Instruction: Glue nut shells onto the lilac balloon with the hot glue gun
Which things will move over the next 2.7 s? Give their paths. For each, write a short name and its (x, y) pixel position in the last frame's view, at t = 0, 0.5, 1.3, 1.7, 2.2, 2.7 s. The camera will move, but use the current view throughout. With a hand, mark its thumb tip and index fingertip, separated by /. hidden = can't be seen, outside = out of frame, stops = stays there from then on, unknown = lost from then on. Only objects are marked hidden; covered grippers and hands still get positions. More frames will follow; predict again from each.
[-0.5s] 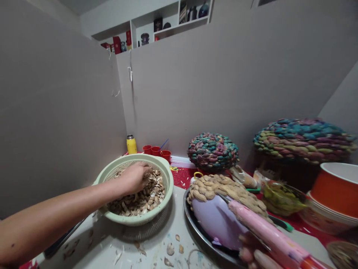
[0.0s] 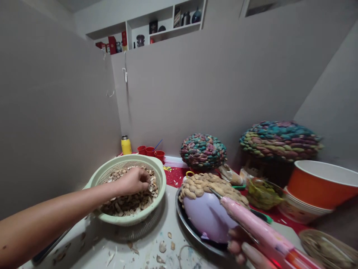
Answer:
pink hot glue gun: (263, 233) (270, 236) (288, 244) (261, 248) (275, 254) (317, 233)
nut shell: hidden (204, 229) (238, 245) (232, 249) (237, 256) (216, 219)
left hand: (153, 186)/(152, 186) (205, 233)/(198, 229) (241, 252)/(233, 244) (239, 256)/(225, 247) (241, 259)/(228, 251) (220, 221)/(209, 215)

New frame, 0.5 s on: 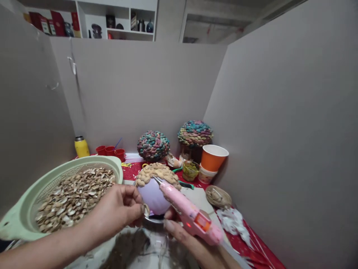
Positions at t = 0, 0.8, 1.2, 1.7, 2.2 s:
pink hot glue gun: (186, 199) (189, 200) (179, 208) (184, 209) (202, 188)
nut shell: (145, 210) (166, 213) (163, 217) (165, 220) (153, 199)
left hand: (146, 212)/(141, 212) (167, 216)/(164, 213) (166, 220)/(160, 218) (166, 222)/(161, 219) (155, 199)/(150, 197)

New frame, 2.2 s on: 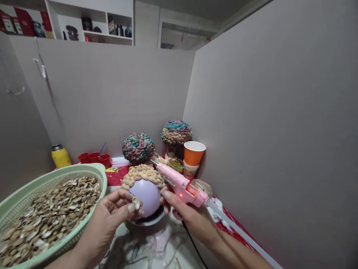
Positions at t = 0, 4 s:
pink hot glue gun: (182, 185) (176, 178)
nut shell: (136, 203) (137, 184)
left hand: (137, 203)/(133, 202) (136, 186)/(134, 186)
right hand: (164, 191)/(161, 201) (164, 182)/(160, 182)

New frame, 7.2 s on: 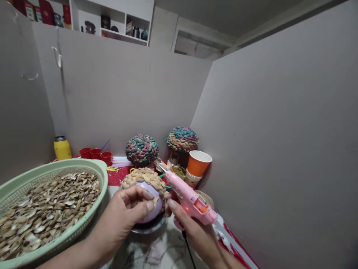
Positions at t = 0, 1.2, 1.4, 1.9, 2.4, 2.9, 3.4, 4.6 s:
pink hot glue gun: hidden (193, 209) (193, 204) (197, 258) outside outside outside (192, 268)
nut shell: (155, 202) (163, 220) (159, 219) (150, 230) (147, 229) stops
left hand: (155, 203)/(152, 202) (163, 224)/(159, 212) (159, 222)/(156, 209) (150, 234)/(145, 222) (147, 230)/(139, 217) (149, 233)/(138, 219) (150, 234)/(139, 222) (147, 231)/(137, 219)

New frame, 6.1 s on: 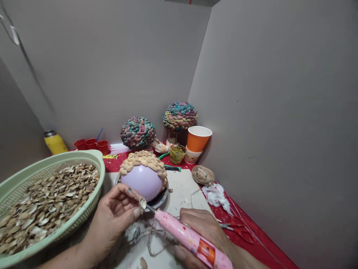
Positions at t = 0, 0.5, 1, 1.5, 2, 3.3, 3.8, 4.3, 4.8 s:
nut shell: (143, 203) (142, 203) (143, 203) (146, 211) (147, 212) (144, 206) (144, 203) stops
left hand: (142, 208)/(132, 201) (141, 207)/(131, 198) (142, 206)/(132, 198) (146, 214)/(136, 205) (147, 216)/(138, 206) (144, 209)/(134, 202) (143, 207)/(133, 200) stops

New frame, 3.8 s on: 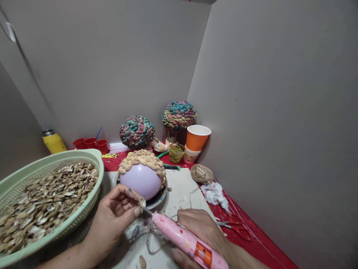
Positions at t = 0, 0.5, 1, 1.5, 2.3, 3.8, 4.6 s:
pink hot glue gun: (189, 242) (188, 243) (187, 242) (186, 241) (203, 213) (185, 203) (185, 203)
nut shell: (142, 203) (142, 202) (141, 201) (141, 201) (140, 202) (121, 175) hidden
left hand: (141, 206)/(132, 199) (140, 205)/(132, 199) (140, 206)/(132, 201) (139, 206)/(130, 201) (137, 205)/(129, 201) (120, 180)/(122, 179) (133, 177)/(146, 176)
right hand: (171, 245)/(186, 249) (169, 244)/(184, 249) (169, 243)/(183, 248) (168, 239)/(183, 244) (185, 208)/(199, 220) (139, 150)/(135, 148) (141, 156)/(137, 150)

